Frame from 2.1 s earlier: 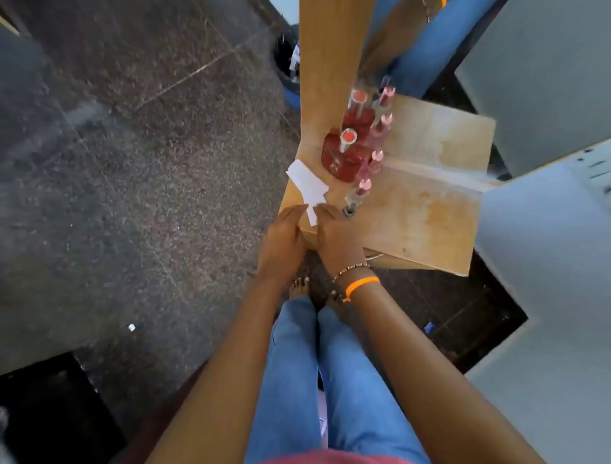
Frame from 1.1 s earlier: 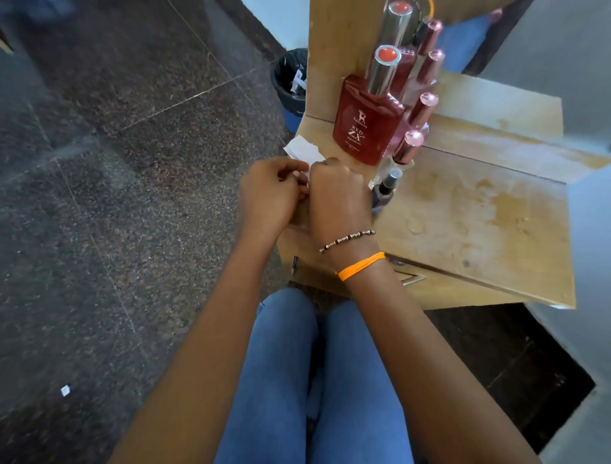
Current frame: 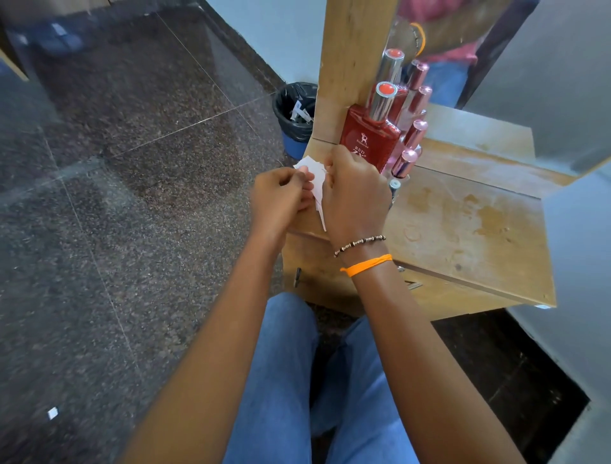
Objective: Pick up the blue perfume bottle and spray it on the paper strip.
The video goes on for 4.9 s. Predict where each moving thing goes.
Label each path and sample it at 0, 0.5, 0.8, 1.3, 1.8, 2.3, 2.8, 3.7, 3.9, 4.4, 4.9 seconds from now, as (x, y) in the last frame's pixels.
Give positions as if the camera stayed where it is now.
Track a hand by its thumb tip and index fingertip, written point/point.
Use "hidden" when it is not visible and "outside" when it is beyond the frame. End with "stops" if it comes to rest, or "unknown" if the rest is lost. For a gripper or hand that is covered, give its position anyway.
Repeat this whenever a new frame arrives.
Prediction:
small blue perfume bottle: (392, 194) (392, 194) (392, 194) (392, 194) (392, 194) (424, 225) (420, 233) (425, 233) (420, 241) (431, 212) (462, 244)
white paper strip: (318, 196) (337, 188) (352, 213) (374, 229) (358, 224) (398, 216) (405, 222) (404, 264) (399, 270) (399, 252) (407, 240)
small clear plastic cap: (394, 185) (394, 185) (394, 185) (394, 185) (394, 185) (459, 198) (457, 218) (463, 201) hidden hidden hidden
left hand: (301, 173)/(315, 179) (327, 168)/(337, 175) (340, 175)/(347, 186) (372, 214)/(367, 210) (354, 215)/(348, 207) (405, 236)/(408, 215) (412, 244)/(409, 222) (418, 245)/(428, 246) (410, 254)/(422, 256) (422, 229)/(423, 218) (410, 227)/(421, 208)
right hand: (337, 172)/(332, 165) (332, 185)/(342, 160) (360, 220)/(379, 200) (374, 239)/(395, 237) (371, 212)/(392, 206) (419, 230)/(441, 214) (450, 201)/(461, 205) (462, 198)/(469, 179) (499, 179)/(504, 163) (425, 209)/(441, 200) (458, 228)/(466, 204)

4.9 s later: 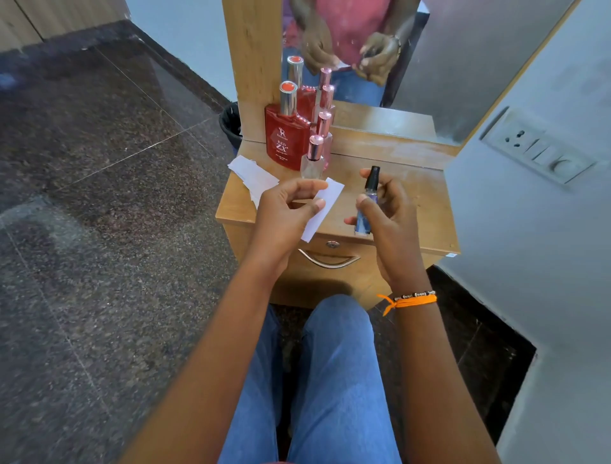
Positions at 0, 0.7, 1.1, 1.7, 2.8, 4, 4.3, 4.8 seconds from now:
small blue perfume bottle: (367, 207) (377, 209) (365, 207) (364, 203) (367, 204) (384, 191) (390, 187) (358, 201)
white paper strip: (322, 209) (331, 216) (332, 216) (337, 212) (335, 213) (351, 199) stops
left hand: (323, 199)/(328, 180) (336, 189)/(327, 180) (331, 196)/(325, 185) (335, 196)/(327, 183) (333, 197)/(325, 186) (342, 217)/(349, 207) (352, 209)/(360, 196) (358, 215)/(360, 202)
right hand: (359, 192)/(361, 172) (363, 209)/(368, 178) (357, 210)/(349, 179) (357, 203)/(347, 182) (353, 202)/(349, 179) (366, 186)/(373, 195) (369, 172)/(384, 196) (387, 191)/(370, 178)

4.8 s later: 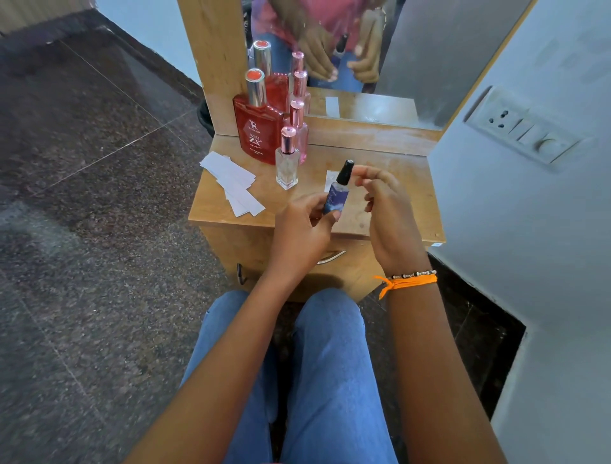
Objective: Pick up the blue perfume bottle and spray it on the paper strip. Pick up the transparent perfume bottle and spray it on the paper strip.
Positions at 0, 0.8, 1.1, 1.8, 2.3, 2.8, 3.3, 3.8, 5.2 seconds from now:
small blue perfume bottle: (337, 195) (329, 193) (328, 194) (344, 188) (341, 162) stops
white paper strip: hidden hidden hidden hidden hidden hidden (246, 204) (239, 199) (266, 196)
small clear plastic cap: hidden (354, 165) (353, 174) (369, 160) (351, 138) (345, 137) stops
left hand: (338, 209)/(340, 196) (322, 204)/(330, 188) (319, 201)/(327, 187) (340, 202)/(343, 180) (321, 217)/(329, 201) (317, 212)/(329, 198) (226, 202)/(243, 191) (208, 211)/(229, 192) (265, 189)/(271, 181)
right hand: (367, 183)/(349, 170) (352, 169)/(348, 149) (350, 166)/(348, 166) (342, 184)/(346, 181) (345, 162)/(339, 151) (347, 169)/(344, 149) (263, 201)/(259, 199) (250, 201)/(253, 193) (283, 163)/(295, 152)

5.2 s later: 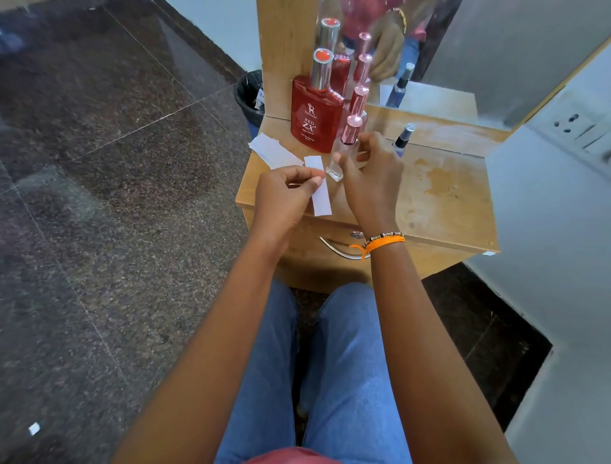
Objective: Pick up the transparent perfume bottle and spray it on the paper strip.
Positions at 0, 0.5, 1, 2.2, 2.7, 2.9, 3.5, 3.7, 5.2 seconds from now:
transparent perfume bottle: (341, 161) (364, 188) (364, 192) (413, 217) (404, 200) (399, 202) (402, 202) (419, 196) (443, 179)
white paper strip: (318, 186) (349, 177) (352, 200) (364, 194) (364, 206) (365, 214) (370, 217) (370, 217) (408, 193)
metallic rose bottle cap: (351, 129) (382, 148) (433, 138) hidden hidden hidden hidden (437, 199) hidden
left hand: (318, 178)/(325, 171) (368, 194)/(359, 178) (368, 200)/(366, 192) (368, 184)/(357, 160) (369, 196)/(370, 199) (372, 205)/(369, 206) (378, 210)/(374, 208) (378, 209)/(373, 206) (403, 197)/(408, 187)
right hand: (338, 153)/(350, 142) (364, 176)/(370, 160) (432, 137)/(421, 122) (417, 196)/(417, 163) (387, 206)/(385, 168) (387, 208)/(381, 173) (384, 209)/(381, 178) (401, 198)/(409, 163) (424, 178)/(431, 191)

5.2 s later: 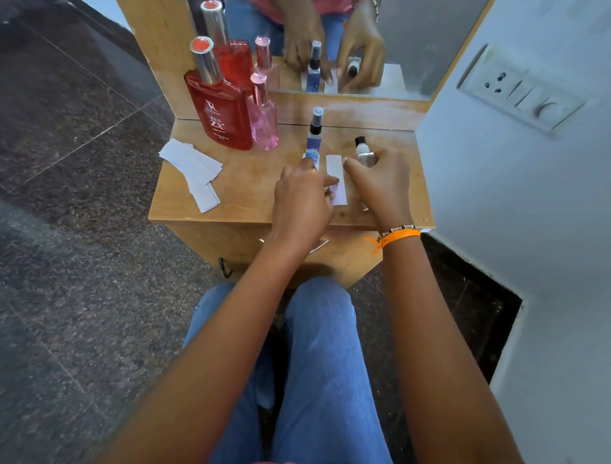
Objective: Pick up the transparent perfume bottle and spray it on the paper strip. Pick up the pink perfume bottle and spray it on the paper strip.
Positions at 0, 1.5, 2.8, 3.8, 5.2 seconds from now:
transparent perfume bottle: (367, 161) (337, 188) (361, 167) (337, 146) (338, 142)
metallic rose bottle cap: hidden (364, 143) (383, 126) (347, 111) (348, 110)
left hand: (330, 185)/(335, 174) (338, 213)/(331, 181) (340, 200)/(335, 172) (328, 200)/(338, 186) (206, 195)/(185, 167)
right hand: (348, 162)/(356, 175) (362, 147)/(349, 124) (358, 158)/(361, 153) (345, 149)/(350, 123) (227, 169)/(228, 158)

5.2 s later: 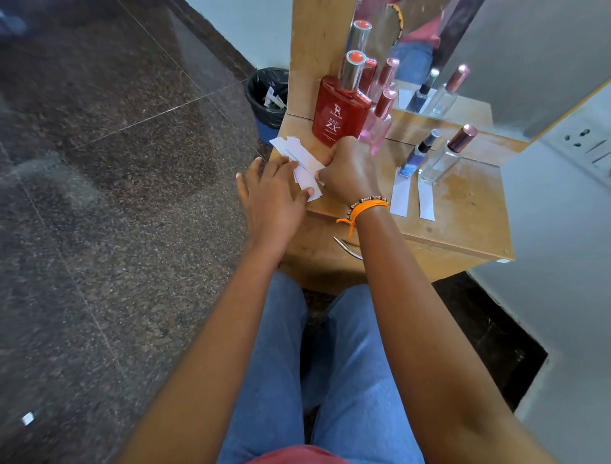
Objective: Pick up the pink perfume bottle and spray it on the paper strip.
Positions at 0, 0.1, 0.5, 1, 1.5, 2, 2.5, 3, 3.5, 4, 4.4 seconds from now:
pink perfume bottle: (374, 131) (374, 131) (374, 131) (374, 131) (374, 131) (374, 131) (377, 138) (378, 199) (379, 220) (398, 210) (427, 198)
white paper strip: (305, 157) (307, 156) (316, 151) (326, 147) (333, 161) (350, 168) (353, 170) (374, 169) (378, 201) (387, 200) (392, 229)
metallic pink bottle cap: (385, 102) (385, 102) (385, 102) (385, 102) (385, 102) (385, 102) (390, 108) (400, 162) (427, 159) (448, 199) (456, 202)
left hand: (308, 187)/(294, 158) (308, 187)/(294, 158) (313, 188)/(300, 157) (318, 187)/(316, 164) (312, 169)/(315, 154) (350, 168)/(338, 155) (353, 166)/(365, 158) (394, 199)/(385, 176) (393, 218)/(388, 207) (403, 204)/(403, 198) (401, 203)/(407, 215)
right hand: (329, 168)/(330, 158) (327, 170)/(328, 160) (323, 164)/(329, 161) (331, 160)/(332, 167) (337, 172)/(342, 166) (385, 135)/(395, 130) (395, 121)/(392, 123) (391, 187)/(388, 167) (424, 162)/(419, 145) (416, 179)/(411, 181) (412, 185)/(431, 163)

